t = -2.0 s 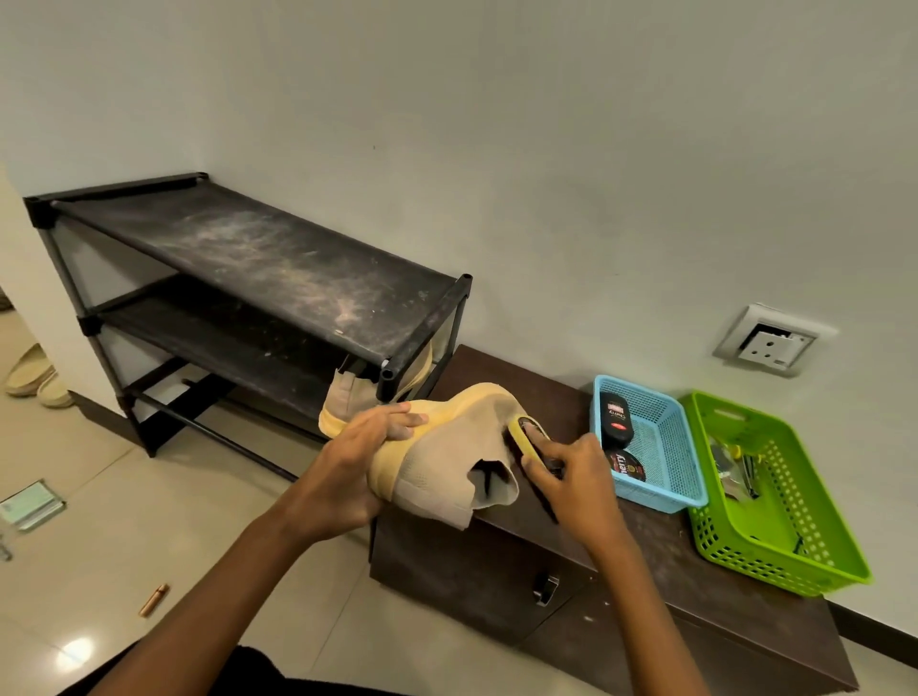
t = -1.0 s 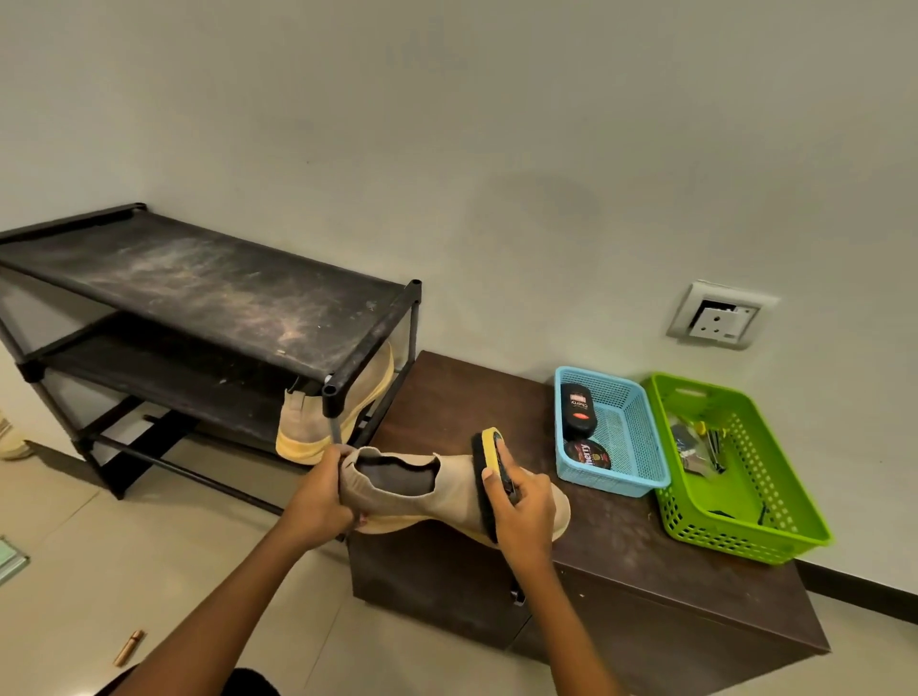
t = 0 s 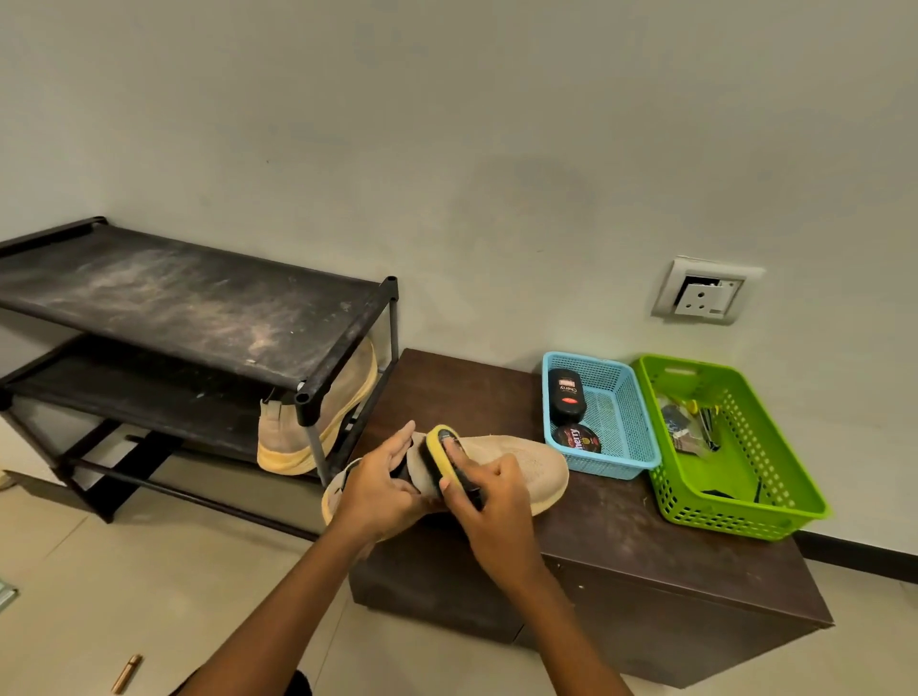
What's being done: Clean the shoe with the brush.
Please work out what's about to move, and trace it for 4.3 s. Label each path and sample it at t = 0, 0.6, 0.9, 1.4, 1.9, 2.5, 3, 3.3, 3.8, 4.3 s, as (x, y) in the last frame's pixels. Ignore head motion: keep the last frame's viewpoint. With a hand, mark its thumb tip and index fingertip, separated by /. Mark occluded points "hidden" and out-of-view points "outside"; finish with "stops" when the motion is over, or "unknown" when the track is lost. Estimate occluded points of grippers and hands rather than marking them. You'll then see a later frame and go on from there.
beige slip-on shoe with yellow sole: (462, 471) (451, 488) (457, 494) (446, 488) (447, 491) (443, 499) (457, 486) (461, 487) (441, 506) (437, 511)
yellow shoe brush with black bristles: (449, 466) (450, 494) (444, 499) (491, 492) (552, 488) (518, 481) (430, 501) (433, 507) (545, 478) (471, 494)
left hand: (440, 509)/(415, 424) (425, 543)/(414, 440) (421, 549)/(407, 450) (429, 534)/(405, 443) (430, 525)/(410, 443) (423, 495)/(435, 437) (417, 524)/(426, 444) (413, 525)/(428, 443) (414, 526)/(436, 440) (415, 526)/(439, 441)
right hand: (446, 474)/(455, 430) (441, 501)/(451, 459) (437, 515)/(443, 471) (474, 505)/(490, 464) (537, 491)/(553, 465) (505, 488)/(524, 448) (421, 525)/(426, 474) (427, 529)/(428, 481) (531, 485)/(548, 445) (460, 515)/(463, 469)

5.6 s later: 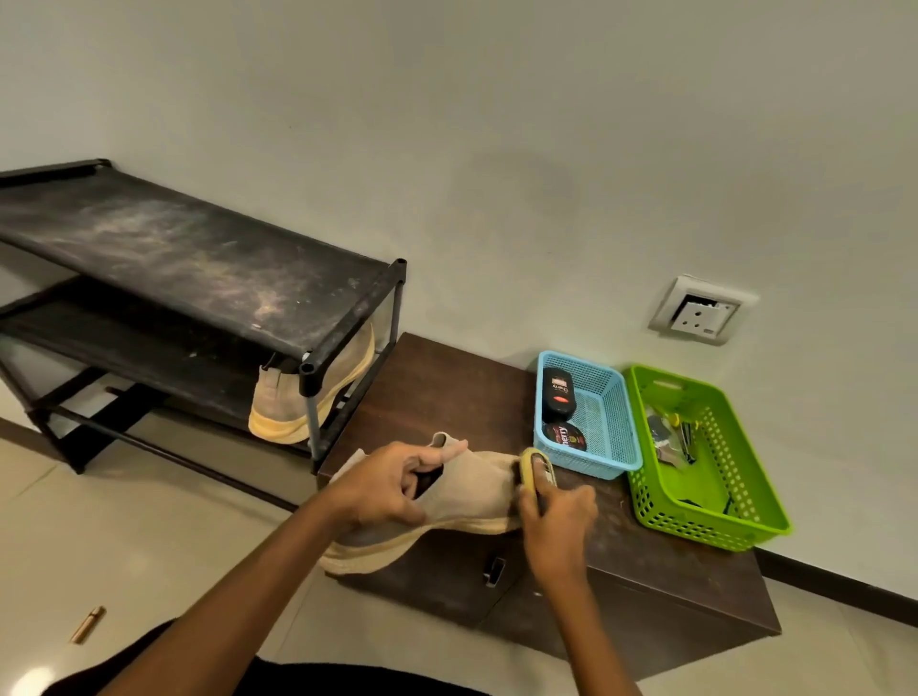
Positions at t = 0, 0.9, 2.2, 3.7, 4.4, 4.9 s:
yellow shoe brush with black bristles: (535, 482) (527, 498) (535, 478) (547, 484) (550, 492) (515, 492)
left hand: (422, 518)/(464, 441) (449, 484)/(423, 416) (432, 517)/(412, 443) (428, 507)/(409, 442) (435, 493)/(413, 437) (437, 494)/(417, 437)
right hand: (517, 475)/(531, 453) (514, 499)/(529, 466) (519, 475)/(537, 468) (540, 482)/(558, 482) (530, 492)/(545, 477) (506, 486)/(514, 475)

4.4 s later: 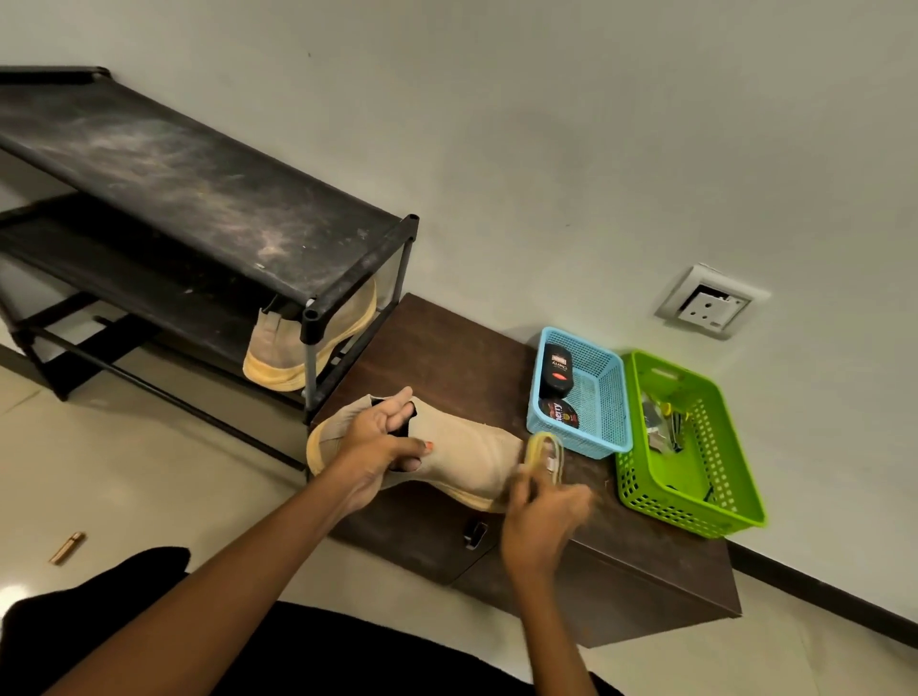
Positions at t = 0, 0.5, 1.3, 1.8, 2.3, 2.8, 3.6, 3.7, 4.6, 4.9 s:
beige slip-on shoe with yellow sole: (442, 453) (441, 453) (444, 445) (444, 441) (446, 441) (449, 437) (405, 455) (407, 453) (426, 433) (422, 433)
yellow shoe brush with black bristles: (542, 465) (507, 462) (490, 448) (480, 443) (505, 452) (519, 447) (456, 483) (475, 465) (519, 448) (559, 452)
left hand: (429, 454)/(411, 398) (431, 456)/(415, 399) (435, 447)/(414, 394) (444, 442)/(421, 389) (357, 507)/(340, 401) (396, 482)/(360, 420) (368, 470)/(315, 470) (367, 466)/(321, 466) (394, 449)/(342, 435) (388, 448)/(344, 427)
right hand: (523, 463)/(538, 450) (500, 454)/(508, 446) (491, 458)/(503, 429) (477, 440)/(475, 418) (502, 444)/(513, 426) (517, 435)/(529, 413) (442, 498)/(457, 442) (452, 477)/(471, 427) (506, 454)/(530, 418) (550, 452)/(570, 429)

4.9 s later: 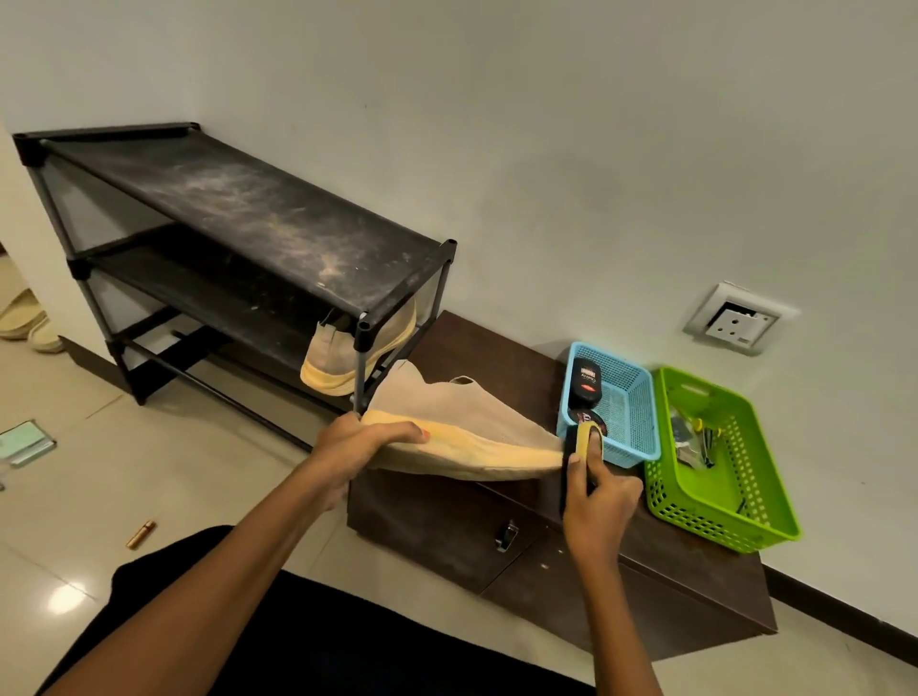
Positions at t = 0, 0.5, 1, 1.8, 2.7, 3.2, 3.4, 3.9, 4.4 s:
beige slip-on shoe with yellow sole: (459, 429) (459, 429) (461, 429) (475, 423) (477, 396) (475, 373) (476, 380) (518, 398) (490, 411)
yellow shoe brush with black bristles: (585, 455) (587, 464) (499, 448) (527, 447) (513, 435) (508, 439) (500, 448) (505, 438) (525, 346)
left hand: (430, 438)/(390, 424) (421, 435)/(380, 425) (435, 435)/(394, 425) (458, 423)/(405, 427) (485, 438)/(426, 387) (484, 410)/(435, 316) (497, 438)/(437, 304) (515, 453)/(490, 340) (524, 457)/(497, 342)
right hand: (577, 454)/(596, 435) (588, 449)/(598, 443) (491, 455)/(510, 417) (516, 443)/(538, 412) (506, 434)/(534, 407) (513, 438)/(538, 412) (501, 446)/(521, 415) (516, 471)/(486, 420) (512, 379)/(516, 317)

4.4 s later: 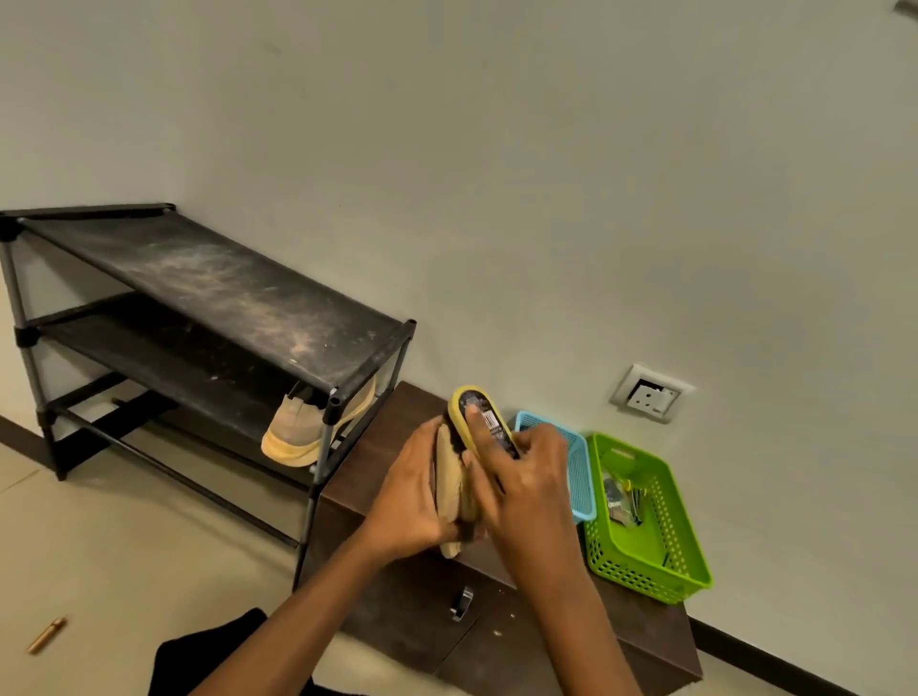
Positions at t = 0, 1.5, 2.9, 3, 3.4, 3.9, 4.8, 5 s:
beige slip-on shoe with yellow sole: (453, 481) (443, 494) (354, 478) (366, 483) (357, 501) (390, 505) (399, 503) (408, 501)
yellow shoe brush with black bristles: (483, 428) (470, 444) (395, 461) (414, 459) (383, 467) (432, 465) (432, 477) (492, 484)
left hand: (482, 521)/(458, 420) (468, 532)/(463, 427) (355, 473)/(367, 461) (357, 483)/(356, 456) (367, 463)/(366, 460) (389, 469)/(368, 465) (403, 469)/(380, 470) (390, 468)/(372, 467)
right hand: (474, 454)/(476, 404) (450, 455)/(461, 403) (396, 482)/(412, 426) (412, 475)/(433, 424) (369, 487)/(387, 434) (421, 478)/(442, 445) (428, 488)/(441, 461) (475, 486)/(489, 476)

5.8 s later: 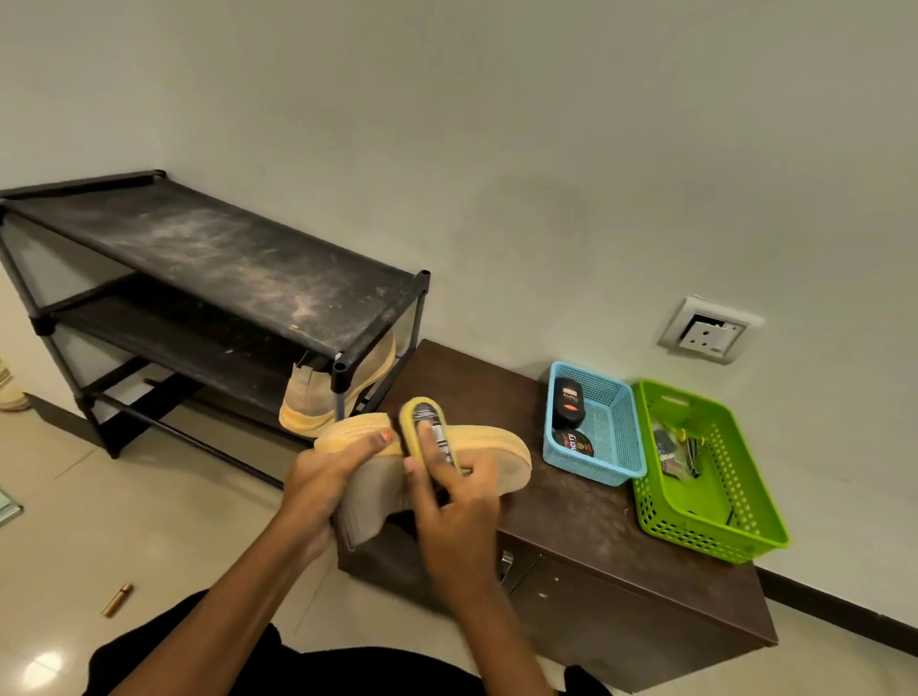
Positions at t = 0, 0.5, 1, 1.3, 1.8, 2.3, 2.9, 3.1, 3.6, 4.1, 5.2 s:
beige slip-on shoe with yellow sole: (402, 474) (421, 474) (411, 468) (401, 471) (394, 469) (379, 475) (404, 474) (407, 472) (418, 474) (434, 476) (450, 481)
yellow shoe brush with black bristles: (427, 442) (524, 451) (491, 442) (494, 442) (522, 479) (411, 447) (509, 426) (458, 427) (547, 464) (574, 486) (540, 459)
left hand: (400, 435)/(372, 446) (393, 442)/(364, 438) (361, 436)/(355, 438) (354, 437)/(350, 435) (337, 436)/(336, 437) (360, 441)/(346, 439) (370, 437)/(358, 442) (372, 435)/(362, 442) (365, 438)/(366, 453) (363, 441)/(375, 462) (412, 520)/(388, 452)
right hand: (415, 463)/(429, 428) (503, 453)/(524, 434) (480, 452)/(499, 431) (495, 448)/(507, 431) (522, 463)/(525, 454) (391, 462)/(406, 421) (490, 424)/(505, 411) (436, 436)/(455, 413) (547, 451)/(553, 447) (576, 486)/(588, 472) (544, 452)/(558, 427)

